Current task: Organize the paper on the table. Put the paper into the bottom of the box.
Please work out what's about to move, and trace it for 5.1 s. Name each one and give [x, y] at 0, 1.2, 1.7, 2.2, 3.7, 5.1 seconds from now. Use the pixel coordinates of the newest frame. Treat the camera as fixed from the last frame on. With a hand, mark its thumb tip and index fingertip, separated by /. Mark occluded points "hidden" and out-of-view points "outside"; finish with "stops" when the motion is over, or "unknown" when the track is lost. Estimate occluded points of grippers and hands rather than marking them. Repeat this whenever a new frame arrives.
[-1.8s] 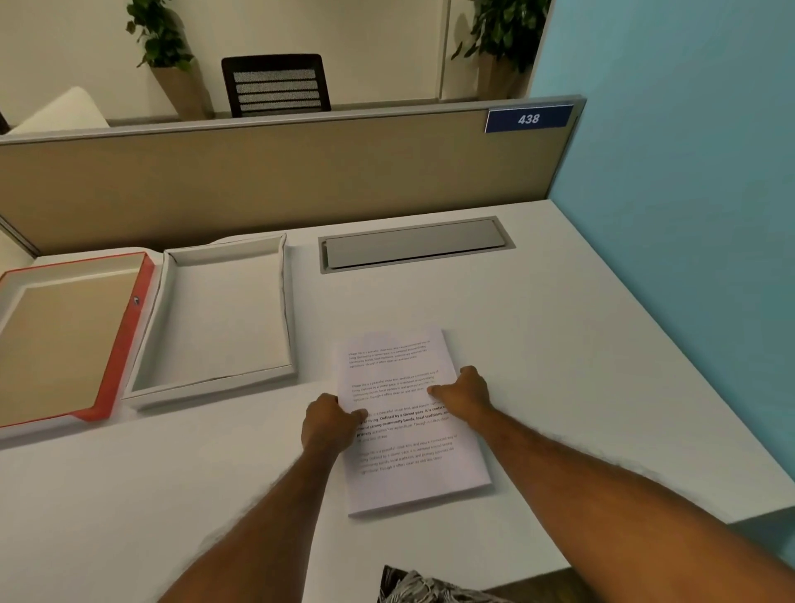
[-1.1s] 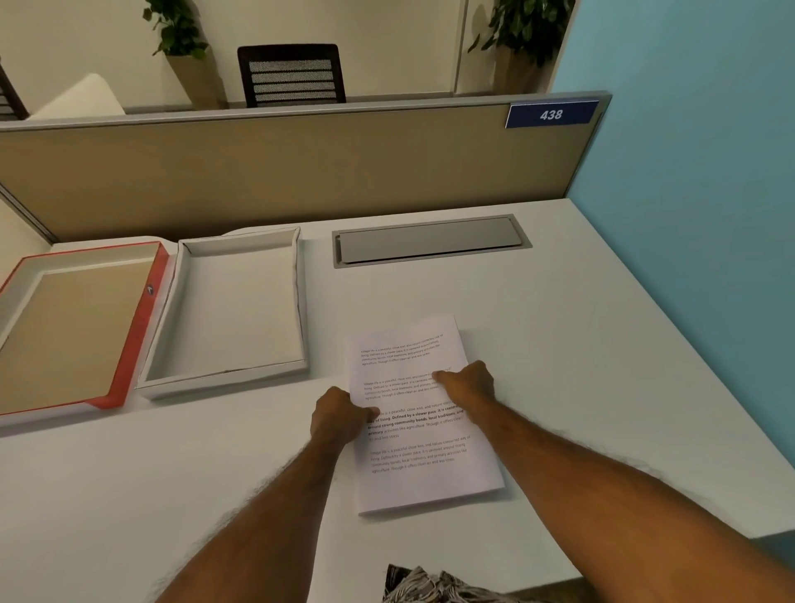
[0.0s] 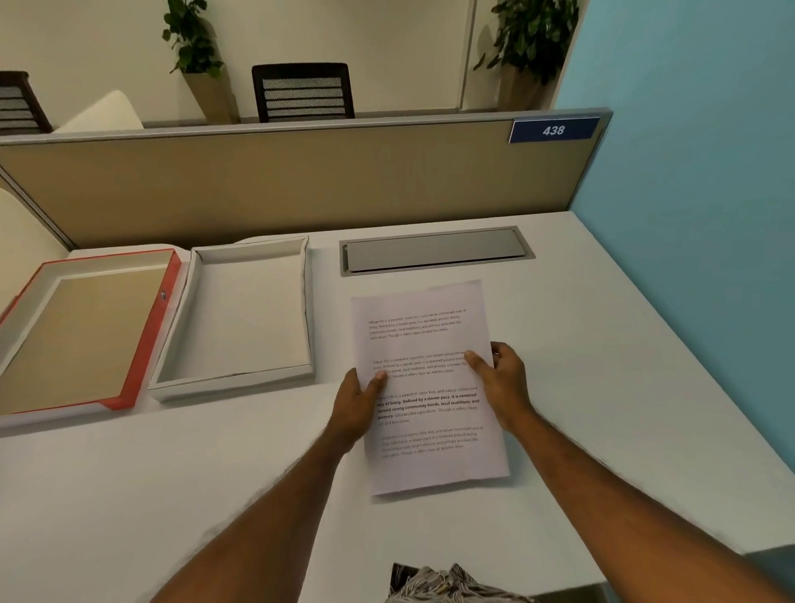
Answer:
stack of printed paper: [427, 385] [419, 332] [418, 331] [418, 340] [350, 362] [243, 304]
left hand: [385, 370]/[380, 369] [338, 254]/[355, 288] [342, 282]/[356, 280] [365, 342]/[358, 329] [290, 344]/[288, 360] [208, 296]/[199, 300]
right hand: [468, 353]/[475, 347] [489, 254]/[476, 276] [488, 282]/[477, 283] [463, 341]/[473, 322] [390, 338]/[393, 341] [274, 292]/[283, 293]

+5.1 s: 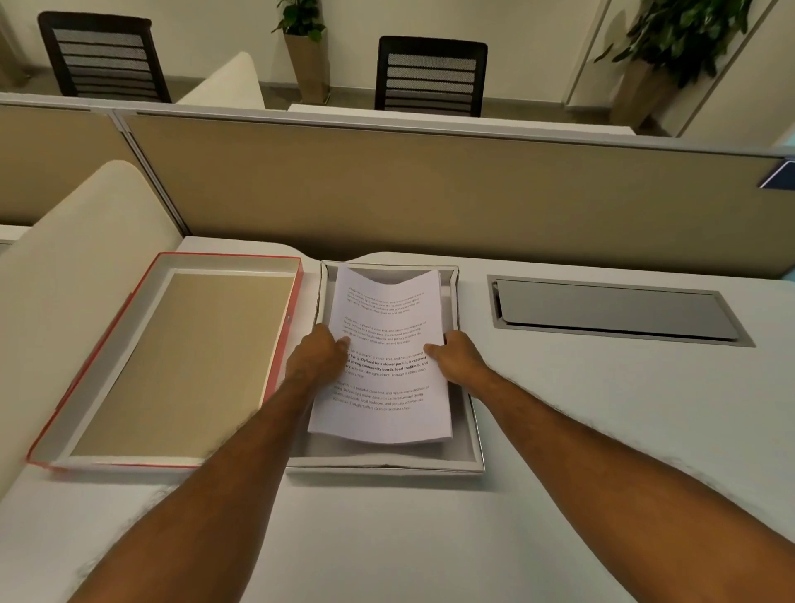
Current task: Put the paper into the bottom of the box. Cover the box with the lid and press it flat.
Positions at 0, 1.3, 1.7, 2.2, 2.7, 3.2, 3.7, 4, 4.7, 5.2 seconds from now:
red-edged box lid: [186, 358] [186, 358] [186, 358] [186, 358] [189, 356] [184, 314] [247, 270] [261, 250] [354, 307] [385, 320]
left hand: [348, 338]/[333, 338] [411, 452]/[363, 399] [338, 469]/[289, 421] [161, 447]/[88, 436] [128, 443]/[14, 457] [110, 396]/[43, 382] [202, 378]/[132, 354] [241, 408]/[193, 339] [256, 363]/[260, 343] [299, 334]/[292, 316]
right hand: [427, 346]/[431, 344] [435, 460]/[464, 395] [393, 483]/[422, 411] [250, 466]/[287, 400] [210, 463]/[256, 407] [189, 465]/[233, 386] [92, 313]/[178, 289] [183, 317]/[236, 285] [456, 343]/[461, 319] [484, 348]/[491, 325]

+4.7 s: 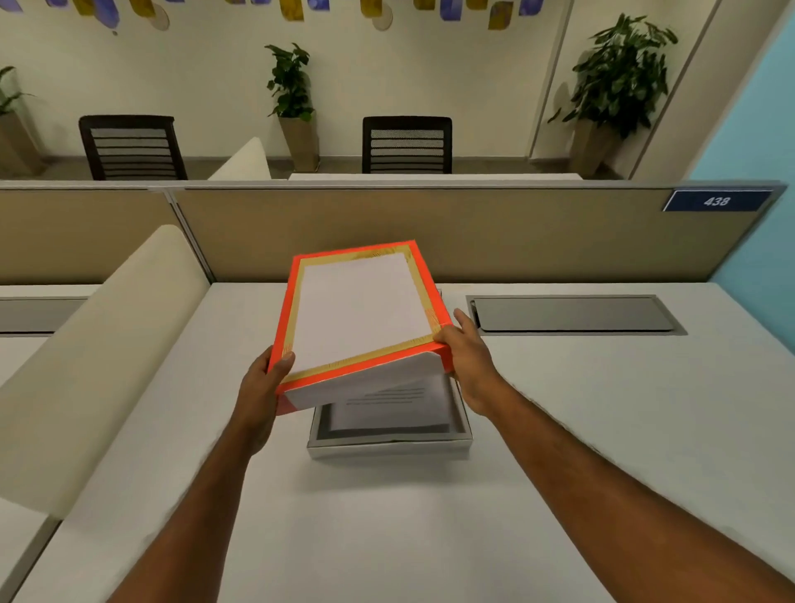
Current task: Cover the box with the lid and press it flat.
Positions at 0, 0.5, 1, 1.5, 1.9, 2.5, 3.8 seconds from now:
red-edged box lid: [360, 317] [386, 327] [387, 336] [389, 357] [390, 364] stops
left hand: [294, 352]/[293, 343] [323, 332]/[315, 323] [327, 347]/[322, 349] [331, 405]/[313, 381] [334, 421]/[314, 393] [356, 343]/[336, 327] [377, 411]/[354, 376]
right hand: [437, 325]/[440, 311] [459, 332]/[464, 318] [454, 355]/[456, 339] [455, 402]/[461, 376] [455, 418]/[460, 387] [422, 331]/[432, 312] [424, 414]/[434, 380]

